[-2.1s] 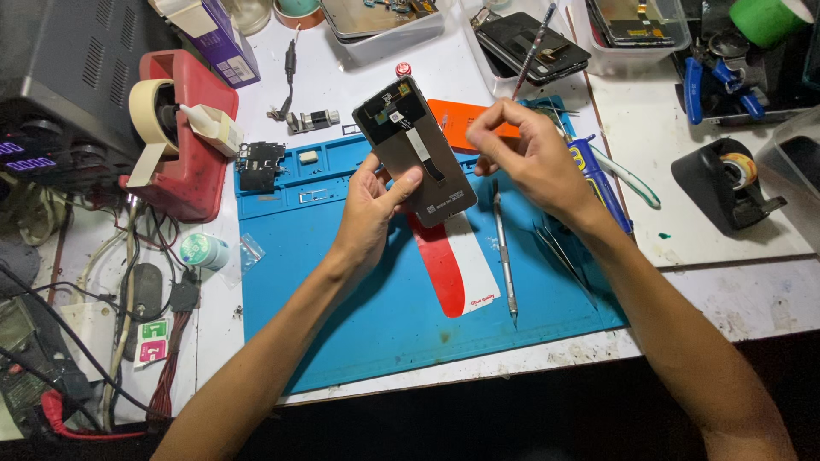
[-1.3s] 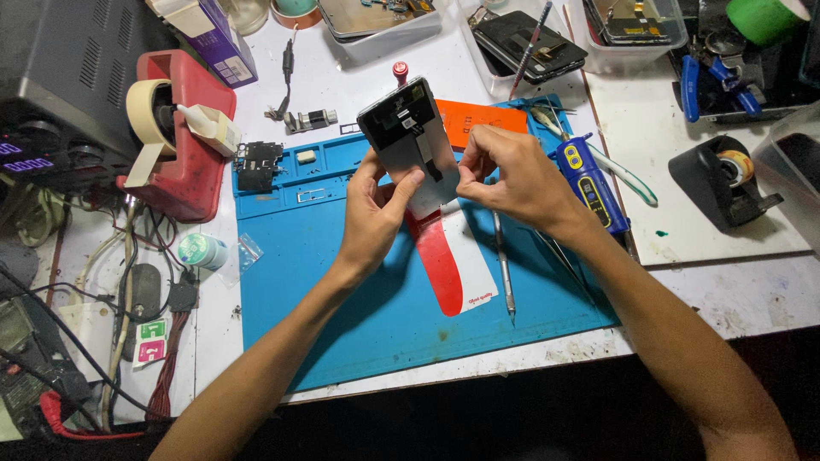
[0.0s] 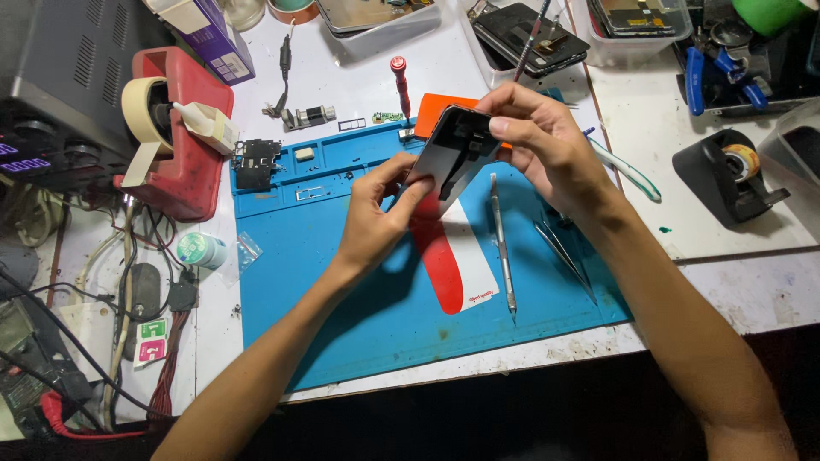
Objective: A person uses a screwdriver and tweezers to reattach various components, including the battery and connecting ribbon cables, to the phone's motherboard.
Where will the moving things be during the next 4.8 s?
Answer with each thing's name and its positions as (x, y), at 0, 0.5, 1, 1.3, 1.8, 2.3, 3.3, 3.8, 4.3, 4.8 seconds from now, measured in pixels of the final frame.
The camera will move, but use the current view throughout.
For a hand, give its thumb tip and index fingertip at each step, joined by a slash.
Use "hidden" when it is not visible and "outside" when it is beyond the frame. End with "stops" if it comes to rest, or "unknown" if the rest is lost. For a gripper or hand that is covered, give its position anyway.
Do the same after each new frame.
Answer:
phone display assembly: (448, 160) (447, 158) (442, 161) (505, 119) (620, 25) (645, 5) stops
left hand: (428, 187)/(439, 176) (417, 184)/(430, 167) (419, 188)/(429, 171) (412, 171)/(425, 157) (412, 176)/(435, 172) (417, 180)/(440, 183) (429, 186)/(451, 198) (433, 193)/(453, 204) (439, 194)/(457, 208) (444, 199)/(463, 212)
right hand: (495, 134)/(480, 123) (486, 153)/(481, 137) (478, 140)/(477, 130) (567, 64)/(567, 60) (642, 45)/(648, 34) (587, 55)/(604, 37) (534, 104)/(530, 78) (557, 87)/(553, 75) (588, 71)/(586, 12) (608, 56)/outside

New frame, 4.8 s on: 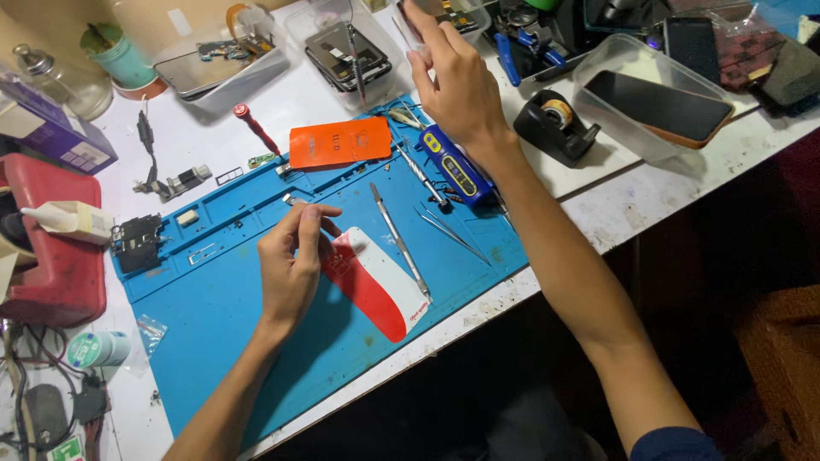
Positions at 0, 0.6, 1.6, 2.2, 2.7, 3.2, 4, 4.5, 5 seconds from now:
red and white protective film: (374, 282) (374, 282) (374, 282) (373, 287) (355, 232) (457, 113) (447, 117) stops
clear plastic tub: (651, 102) (651, 102) (628, 98) (665, 82) (636, 153) (621, 214) (528, 242) (431, 272) (480, 186)
green smartphone: (657, 105) (657, 105) (631, 103) (666, 90) (638, 169) (616, 233) (525, 259) (429, 288) (487, 206)
brown phone case: (661, 118) (661, 118) (633, 111) (667, 100) (643, 182) (618, 247) (526, 270) (427, 299) (481, 220)
flat ribbon cable: (305, 211) (305, 211) (305, 211) (305, 211) (305, 211) (305, 211) (305, 211) (260, 203) (237, 196)
left hand: (314, 216)/(342, 223) (316, 219)/(342, 229) (325, 219)/(346, 224) (373, 264)/(334, 236) (348, 185)/(320, 175) (426, 95)/(420, 78) (260, 174)/(265, 173) (263, 199)/(268, 198) (332, 243)/(303, 191)
right hand: (413, 59)/(410, 7) (576, 195)/(583, 217) (608, 151)/(630, 101) (653, 142)/(670, 89) (646, 240)/(642, 168) (634, 307)/(622, 228) (546, 330)/(517, 263) (452, 354)/(416, 303) (494, 284)/(467, 209)

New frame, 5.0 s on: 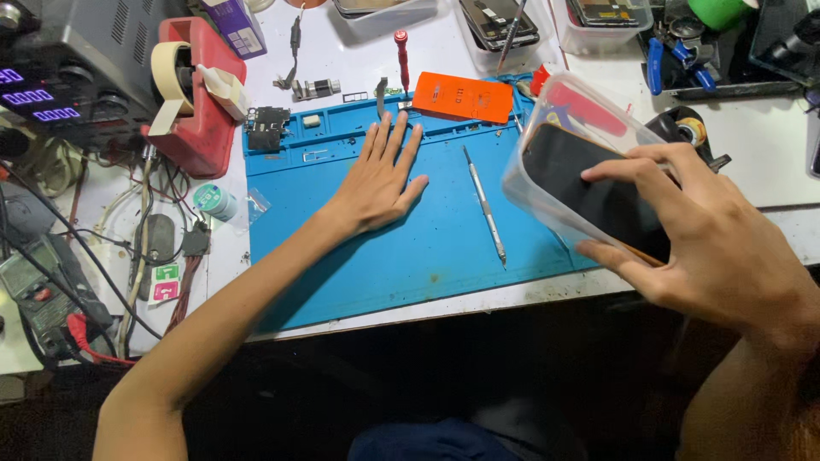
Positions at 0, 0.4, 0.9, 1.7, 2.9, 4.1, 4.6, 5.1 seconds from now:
clear plastic tub: (596, 173) (617, 194) (603, 210) (647, 253) (649, 268) (435, 168) stops
green smartphone: (598, 192) (625, 211) (612, 225) (660, 267) (664, 282) (436, 177) stops
brown phone case: (596, 199) (622, 218) (610, 233) (657, 274) (661, 290) (436, 183) (439, 177) (439, 177)
left hand: (429, 184)/(421, 129) (447, 245)/(453, 188) (459, 208)/(449, 152) (472, 225)/(473, 180) (395, 256)/(398, 197) (382, 260)/(383, 257) (429, 383)/(439, 320) (304, 262)/(308, 248)
right hand: (589, 258)/(593, 181) (611, 280)/(616, 202) (600, 289)/(602, 214) (644, 329)/(645, 253) (648, 340)/(657, 267) (444, 220)/(428, 169) (436, 303)/(416, 276) (361, 433)/(316, 403)

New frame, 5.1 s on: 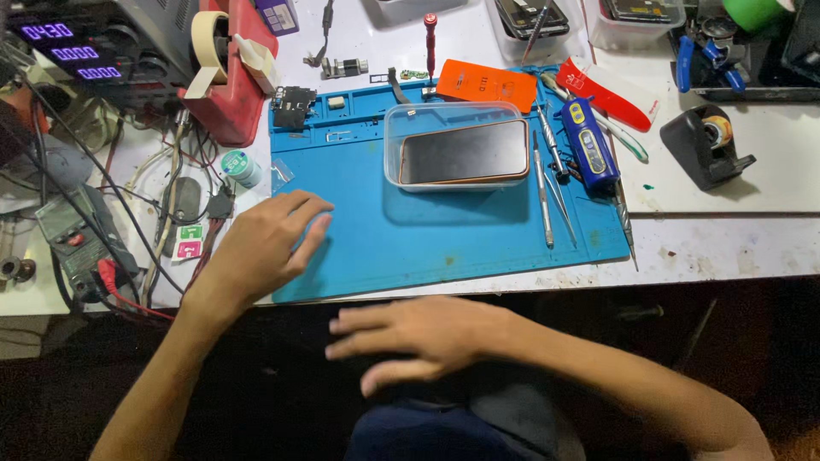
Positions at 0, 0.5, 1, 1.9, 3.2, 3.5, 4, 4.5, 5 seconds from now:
clear plastic tub: (456, 147) (456, 147) (456, 147) (433, 119) (391, 70) (394, 72) (393, 77) (412, 90) (446, 133)
green smartphone: (463, 152) (463, 152) (463, 152) (444, 122) (408, 65) (412, 70) (412, 74) (429, 90) (458, 134)
brown phone case: (463, 158) (463, 158) (463, 158) (444, 127) (411, 73) (415, 77) (415, 82) (431, 96) (460, 140)
left hand: (328, 229)/(332, 217) (261, 218)/(285, 203) (295, 224)/(305, 203) (373, 126)/(383, 105) (333, 100)/(335, 81) (335, 101)/(338, 81) (334, 100)/(337, 83) (350, 111)/(357, 96) (392, 143)/(392, 134)
right hand: (373, 396)/(331, 364) (308, 248)/(307, 186) (382, 377)/(355, 304) (515, 193)/(508, 179) (422, 170)/(432, 130) (389, 253)/(369, 219) (356, 230)/(359, 165) (418, 362)/(382, 311) (452, 316)/(446, 244)

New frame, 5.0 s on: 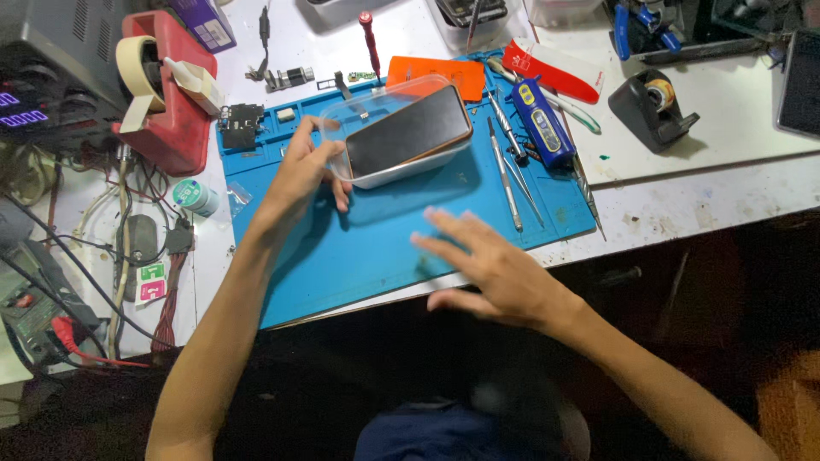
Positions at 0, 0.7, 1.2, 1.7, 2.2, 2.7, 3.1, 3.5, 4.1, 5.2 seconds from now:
clear plastic tub: (395, 132) (401, 114) stops
green smartphone: (407, 132) (410, 129) (410, 129) (410, 129) (416, 119) (411, 97) (387, 51) (367, 96) (337, 99) (344, 96)
brown phone case: (410, 137) (411, 135) (411, 135) (411, 135) (418, 124) (410, 90) (389, 50) (371, 102) (341, 107) (347, 108)
left hand: (343, 150)/(342, 140) (285, 91)/(302, 97) (337, 91)/(317, 87) (378, 115)/(349, 100) (423, 155)/(416, 102) (404, 131)/(395, 105) (317, 54)/(287, 22) (269, 71)/(313, 55) (270, 89)/(379, 92) (282, 68)/(387, 92)
right hand: (428, 314)/(412, 244) (372, 387)/(337, 341) (237, 357)/(223, 292) (328, 374)/(291, 302) (414, 215)/(461, 217) (432, 109)/(434, 70) (448, 91)/(446, 74) (415, 153)/(403, 153) (365, 198)/(358, 175) (392, 182)/(373, 169)

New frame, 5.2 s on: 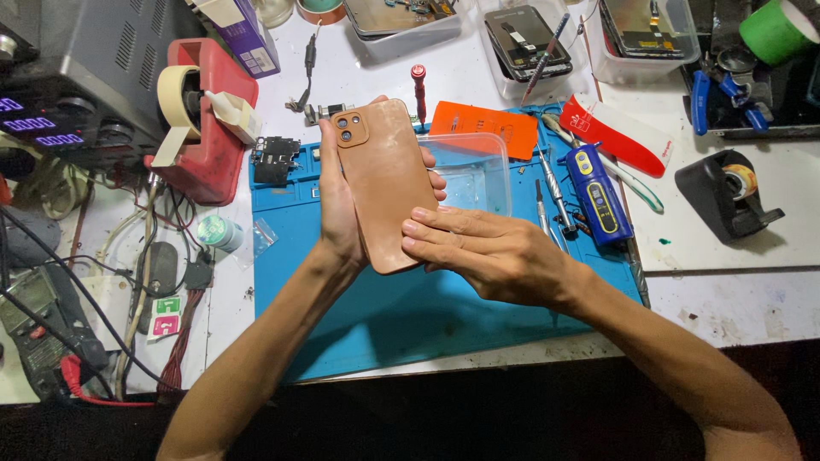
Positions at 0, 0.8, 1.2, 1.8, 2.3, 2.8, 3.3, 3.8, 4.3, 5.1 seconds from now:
green smartphone: (387, 186) (409, 193) (377, 178) (400, 150) (456, 130) (519, 121) (523, 126) (522, 126) (512, 122) (492, 146)
brown phone case: (387, 186) (509, 140) (506, 145) (501, 184) stops
thin wire pin: hidden hidden hidden (596, 34) outside (650, 18) (647, 30) (646, 31) (621, 28) hidden
left hand: (322, 130)/(431, 161) (407, 142)/(434, 141) (319, 113)/(417, 114) (377, 135)/(378, 122) (451, 135)/(487, 133) (546, 145)/(511, 56) (554, 146)/(521, 70) (555, 145)/(521, 70) (554, 141)/(522, 61) (499, 97)/(532, 147)
right hand: (427, 267)/(407, 253) (582, 166)/(606, 177) (559, 110)/(552, 89) (597, 84)/(590, 80) (558, 39)/(561, 33) (565, 58)/(577, 34) (564, 60)/(574, 45) (565, 65)/(575, 49) (553, 68)/(564, 56) (516, 122)/(516, 55)

